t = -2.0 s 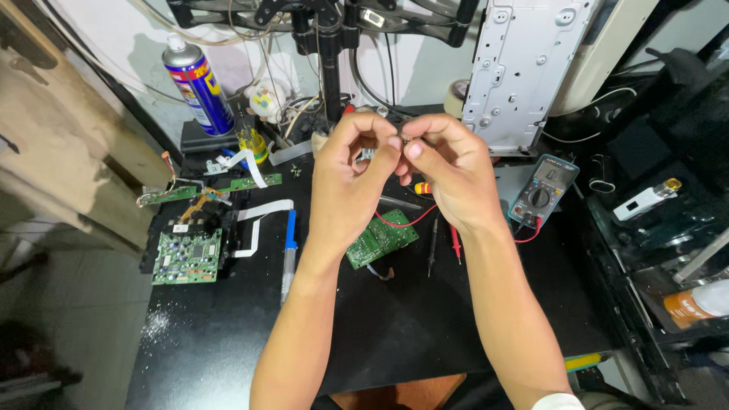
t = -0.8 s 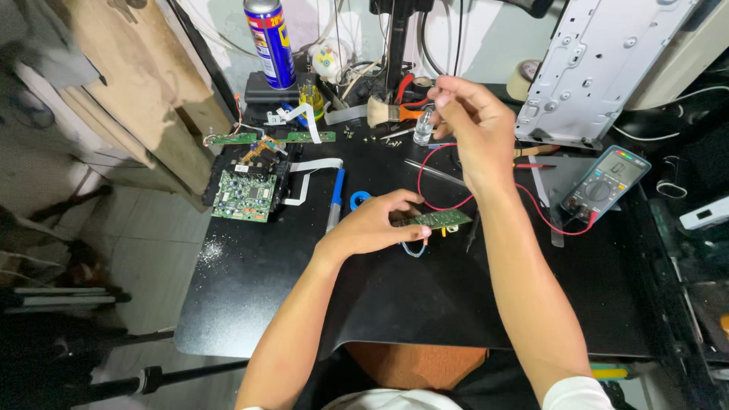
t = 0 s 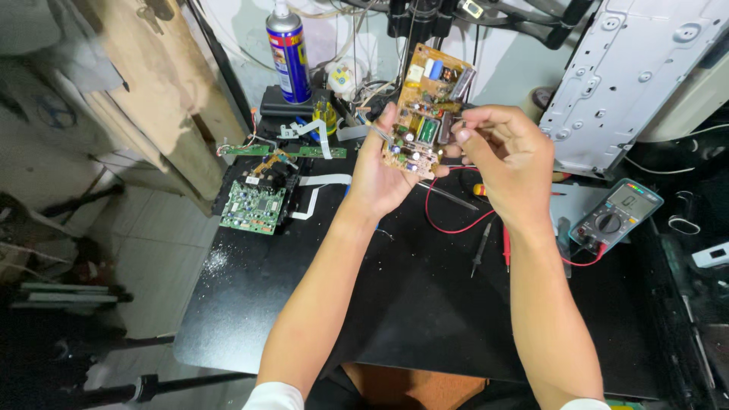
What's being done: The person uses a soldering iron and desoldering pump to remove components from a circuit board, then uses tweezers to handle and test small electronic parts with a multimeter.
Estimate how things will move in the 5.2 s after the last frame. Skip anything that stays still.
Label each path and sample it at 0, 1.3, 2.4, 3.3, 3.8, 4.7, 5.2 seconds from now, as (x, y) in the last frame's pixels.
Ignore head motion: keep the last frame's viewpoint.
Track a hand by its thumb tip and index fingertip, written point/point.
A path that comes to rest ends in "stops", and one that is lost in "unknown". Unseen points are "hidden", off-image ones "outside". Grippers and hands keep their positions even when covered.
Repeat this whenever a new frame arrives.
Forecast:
brown circuit board with green underside: (427, 110) (438, 103) (422, 112) (410, 113) (403, 93) (399, 89) (403, 95)
metal tweezers: (449, 196) (449, 196) (449, 196) (479, 179) (517, 116) (537, 88) (541, 91)
left hand: (386, 108)/(438, 109) (394, 96)/(459, 89) (383, 101)/(442, 92) (371, 97)/(428, 89) (364, 89)/(429, 74) (358, 86)/(422, 70) (362, 90)/(426, 75)
right hand: (464, 134)/(469, 117) (487, 122)/(490, 110) (463, 190)/(466, 180) (483, 169)/(489, 167) (529, 119)/(534, 108) (523, 98)/(535, 84) (524, 100)/(538, 86)

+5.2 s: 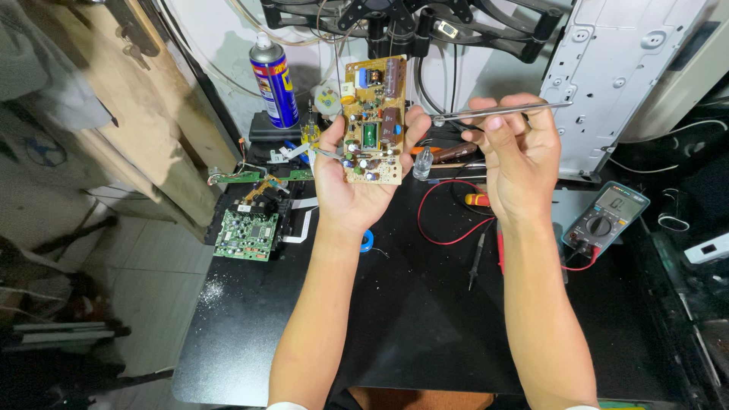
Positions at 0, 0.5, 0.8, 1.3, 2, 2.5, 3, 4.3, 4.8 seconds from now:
brown circuit board with green underside: (374, 121) (376, 122) (378, 122) (363, 117) (368, 120) (387, 136) (392, 150) (408, 177) (407, 175)
metal tweezers: (505, 110) (507, 113) (504, 115) (510, 121) (477, 133) (483, 138) (462, 147) (424, 152) (408, 161)
small electronic component: (437, 120) (438, 120) (436, 122) (434, 122) (405, 137) (415, 149) (400, 172) (397, 176) (400, 179)
left hand: (335, 117)/(396, 99) (338, 115)/(402, 100) (338, 116)/(403, 99) (328, 116)/(381, 92) (329, 115)/(385, 96) (354, 123)/(403, 117) (353, 127)/(397, 133) (382, 132)/(414, 139) (381, 129)/(394, 128)
right hand: (493, 117)/(506, 102) (492, 118)/(502, 105) (493, 120)/(502, 107) (503, 120)/(515, 111) (472, 131)/(489, 126) (472, 140)/(494, 134) (453, 152)/(467, 140) (422, 163)/(423, 139) (416, 166)/(411, 149)

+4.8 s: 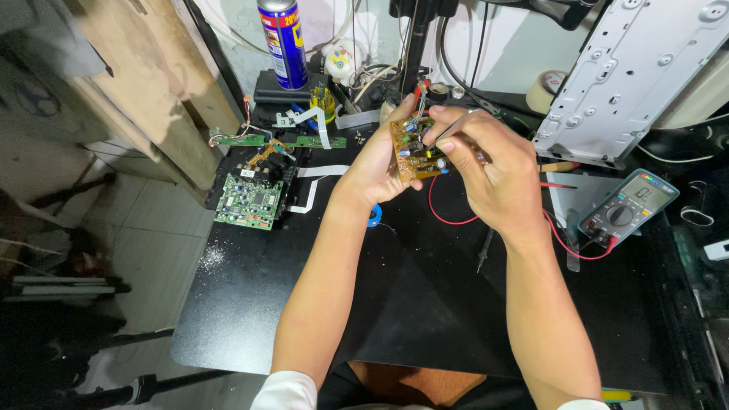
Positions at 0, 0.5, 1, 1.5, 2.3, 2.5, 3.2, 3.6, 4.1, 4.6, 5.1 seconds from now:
brown circuit board with green underside: (428, 148) (427, 148) (426, 147) (425, 149) (426, 142) (425, 139) (447, 149) (448, 151) (448, 151) (444, 150) (440, 147)
metal tweezers: (451, 128) (455, 126) (455, 124) (441, 131) (476, 116) (476, 119) (499, 102) (517, 94) (506, 101) (493, 105) (463, 112)
left hand: (407, 94)/(417, 95) (404, 95)/(432, 105) (404, 95)/(436, 122) (406, 96)/(437, 119) (388, 92)/(442, 112) (385, 93)/(439, 112) (424, 116)/(458, 129) (428, 125)/(457, 130) (428, 121)/(457, 130) (392, 98)/(441, 107) (388, 89)/(436, 93)
right hand: (444, 137)/(441, 117) (445, 137)/(445, 130) (442, 136)/(442, 126) (435, 140)/(435, 140) (457, 128)/(459, 102) (459, 131)/(458, 103) (478, 114)/(484, 91) (488, 112)/(496, 85) (482, 113)/(481, 103) (471, 119)/(472, 99) (449, 127)/(445, 106)

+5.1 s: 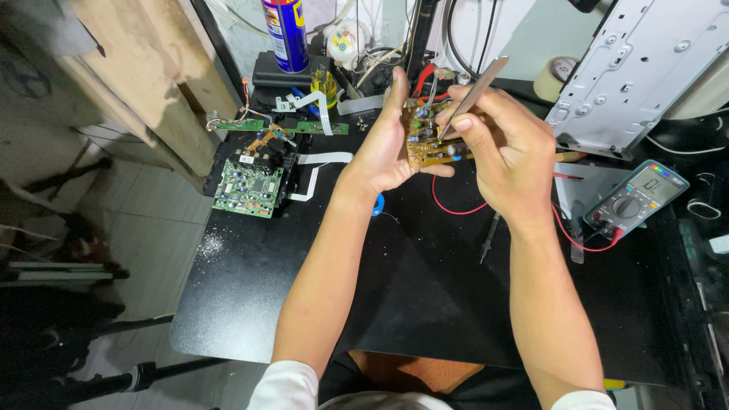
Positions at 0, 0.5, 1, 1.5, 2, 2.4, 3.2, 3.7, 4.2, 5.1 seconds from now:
metal tweezers: (473, 97) (469, 96) (463, 99) (456, 104) (452, 107) (455, 107) (452, 108) (456, 106) (466, 104) (466, 104)
left hand: (393, 72)/(442, 78) (393, 71)/(439, 78) (393, 71)/(444, 85) (392, 71)/(456, 99) (392, 72)/(440, 82) (393, 72)/(454, 95) (393, 72)/(437, 79) (395, 74)/(458, 95) (393, 70)/(441, 79) (394, 72)/(437, 78)
right hand: (458, 113)/(454, 90) (453, 111)/(452, 92) (450, 114)/(446, 95) (446, 119)/(443, 101) (443, 119)/(441, 103) (446, 119)/(443, 104) (444, 120)/(443, 108) (448, 119)/(444, 105) (454, 118)/(452, 97) (455, 118)/(453, 102)

